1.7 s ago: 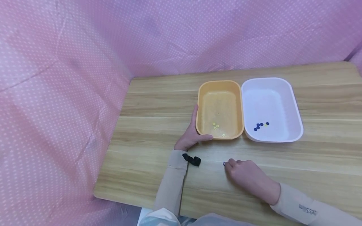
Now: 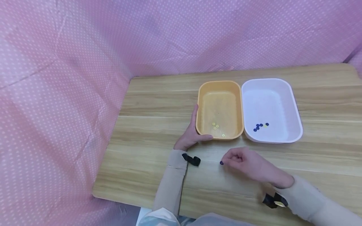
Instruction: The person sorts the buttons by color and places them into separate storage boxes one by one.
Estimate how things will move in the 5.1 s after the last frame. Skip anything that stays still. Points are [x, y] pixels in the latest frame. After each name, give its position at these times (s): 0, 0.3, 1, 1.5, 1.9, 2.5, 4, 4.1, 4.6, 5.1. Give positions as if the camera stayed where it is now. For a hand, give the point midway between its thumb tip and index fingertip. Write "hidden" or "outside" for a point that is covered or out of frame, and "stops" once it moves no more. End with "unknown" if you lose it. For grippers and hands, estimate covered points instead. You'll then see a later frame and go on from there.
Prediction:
small dark blue button: [222, 163] [239, 136] [253, 122] [267, 112] [270, 111] [272, 111] [260, 119] stops
right hand: [223, 164] [241, 141] [257, 127] [273, 117] [276, 117] [276, 112] [276, 110] [276, 109] [274, 110] [272, 120]

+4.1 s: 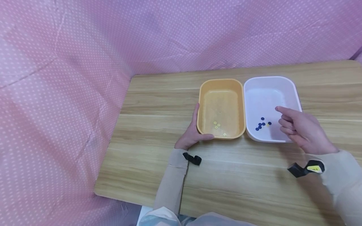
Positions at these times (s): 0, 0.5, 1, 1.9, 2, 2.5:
right hand: [279, 109] [278, 109] [275, 120] [272, 128] [271, 128] unknown

